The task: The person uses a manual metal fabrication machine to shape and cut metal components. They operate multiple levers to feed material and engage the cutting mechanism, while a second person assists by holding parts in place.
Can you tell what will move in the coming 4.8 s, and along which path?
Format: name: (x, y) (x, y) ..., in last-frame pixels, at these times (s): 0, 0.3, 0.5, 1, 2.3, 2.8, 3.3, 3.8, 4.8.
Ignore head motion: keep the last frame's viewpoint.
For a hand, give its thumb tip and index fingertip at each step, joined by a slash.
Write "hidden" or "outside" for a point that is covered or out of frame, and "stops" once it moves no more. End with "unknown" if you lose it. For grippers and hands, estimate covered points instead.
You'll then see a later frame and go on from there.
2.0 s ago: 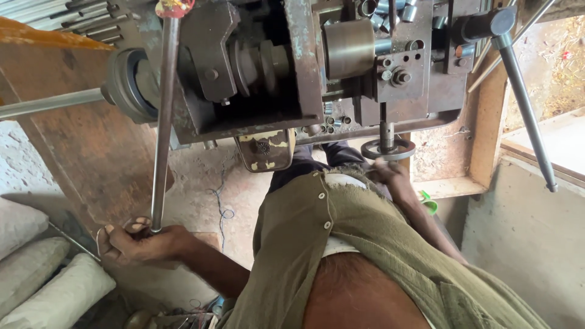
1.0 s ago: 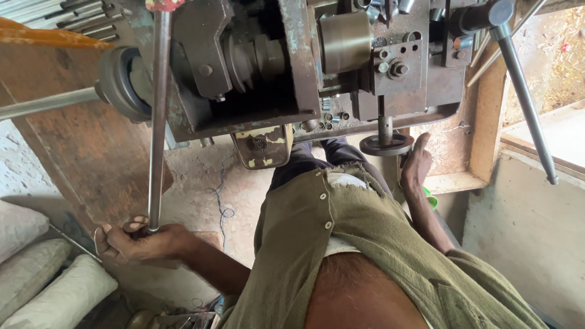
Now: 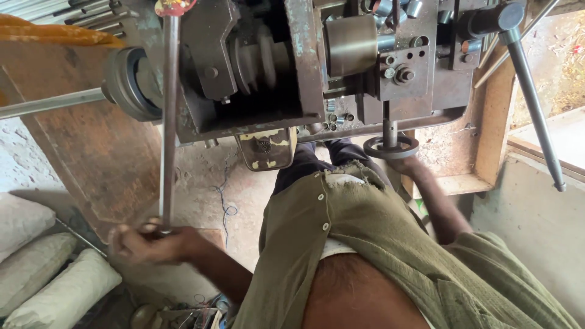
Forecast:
left hand: (152, 224)/(125, 228) (130, 225)/(111, 223) (129, 226)/(111, 222) (137, 222)/(115, 224) (140, 226)/(142, 218) (128, 225)/(127, 222) (131, 229)/(113, 227) (135, 232)/(123, 230) (151, 226)/(135, 227)
right hand: (374, 148)/(367, 146) (405, 159)/(399, 157) (362, 157)/(368, 146) (433, 139)/(403, 145) (380, 147)/(373, 143) (379, 149)/(374, 148) (435, 140)/(405, 156) (434, 140)/(410, 162) (381, 149)/(374, 148)

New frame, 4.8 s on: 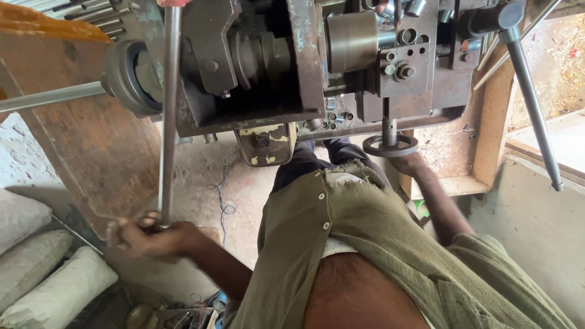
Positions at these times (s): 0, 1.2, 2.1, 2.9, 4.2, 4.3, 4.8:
left hand: (148, 217)/(132, 218) (107, 227)/(111, 211) (128, 219)/(108, 218) (103, 222)/(97, 214) (136, 213)/(111, 211) (127, 216)/(115, 207) (141, 212)/(130, 214)
right hand: (379, 146)/(372, 145) (434, 138)/(407, 159) (394, 172)/(384, 172) (386, 149)/(384, 144) (357, 152)/(357, 150) (364, 145)/(362, 145) (380, 144)/(370, 143)

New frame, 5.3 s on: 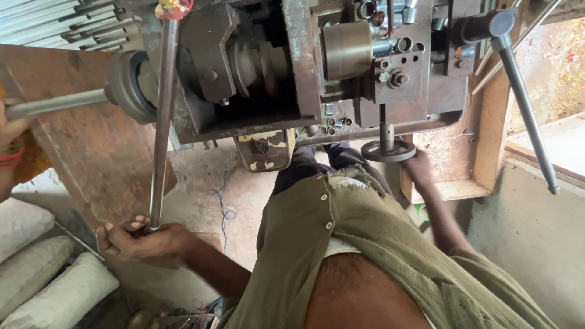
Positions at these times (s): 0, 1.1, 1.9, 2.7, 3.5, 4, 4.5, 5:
left hand: (114, 232)/(123, 217) (111, 231)/(107, 218) (152, 224)/(133, 226) (130, 231)/(117, 224) (110, 233)/(104, 222) (130, 221)/(116, 222) (122, 218)/(119, 216) (110, 237)/(115, 219)
right hand: (398, 155)/(393, 150) (425, 140)/(406, 163) (376, 152)/(368, 148) (398, 151)/(385, 162) (426, 142)/(401, 165) (398, 168)/(387, 165) (365, 156)/(362, 154) (366, 162)/(365, 161)

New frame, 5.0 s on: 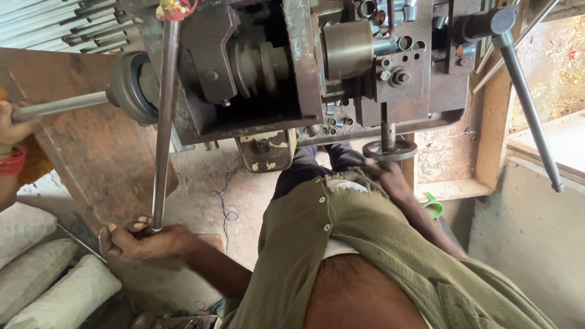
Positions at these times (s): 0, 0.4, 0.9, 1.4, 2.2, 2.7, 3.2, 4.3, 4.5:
long steel lever with red-threaded top: (165, 117) (161, 118) (163, 118) (163, 117) (163, 115) (162, 117) (164, 118) (169, 119) (180, 113)
left hand: (113, 235)/(118, 218) (131, 228)/(110, 224) (122, 227)/(123, 216) (129, 226)/(118, 218) (122, 222)/(131, 218) (119, 232)/(126, 220) (112, 235)/(110, 220) (157, 226)/(142, 233) (148, 224)/(147, 216)
right hand: (370, 160)/(368, 158) (433, 140)/(401, 152) (436, 137)/(407, 158) (376, 150)/(371, 157) (379, 166)/(373, 159) (416, 147)/(395, 152) (435, 141)/(407, 163) (395, 148)/(393, 144) (375, 167)/(365, 167)

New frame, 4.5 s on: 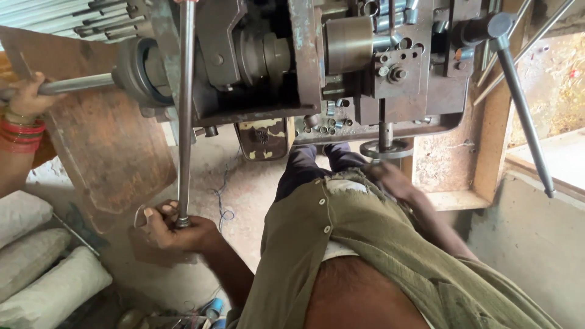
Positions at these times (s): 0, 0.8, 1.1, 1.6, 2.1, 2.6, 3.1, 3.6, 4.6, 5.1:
long steel lever with red-threaded top: (186, 104) (217, 134) stops
left hand: (146, 214)/(145, 206) (324, 186)/(329, 182) (310, 196)/(315, 188) (311, 198)/(312, 202) (303, 166)/(301, 165) (325, 191)/(334, 189) (311, 205)/(320, 202) (309, 199)/(308, 195) (314, 200)/(320, 202) (314, 197)/(317, 200)
right hand: (371, 171)/(363, 171) (346, 176)/(339, 174) (344, 177)/(331, 171) (340, 196)/(322, 180) (323, 165)/(316, 163) (318, 161)/(317, 160) (320, 177)/(316, 174) (319, 185)/(313, 178) (318, 184)/(316, 178) (324, 188)/(313, 179)

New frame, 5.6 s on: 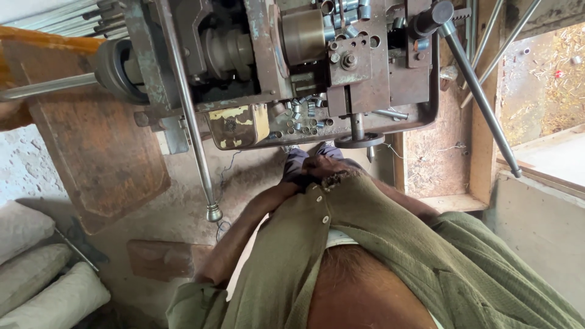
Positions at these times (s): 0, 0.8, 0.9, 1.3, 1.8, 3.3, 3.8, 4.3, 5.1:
left hand: (300, 187)/(308, 188) (311, 192)/(314, 181) (299, 200)/(304, 186) (295, 195)/(300, 196) (281, 191)/(296, 191) (194, 144)/(197, 148) (146, 164)/(140, 149) (402, 199)/(510, 172) (513, 215)/(551, 181)
right hand: (310, 181)/(303, 172) (302, 171)/(304, 169) (301, 171)/(305, 165) (319, 189)/(306, 182) (309, 173)/(296, 170) (366, 185)/(361, 193) (380, 176)/(384, 169) (341, 192)/(340, 187) (329, 183)/(321, 191)

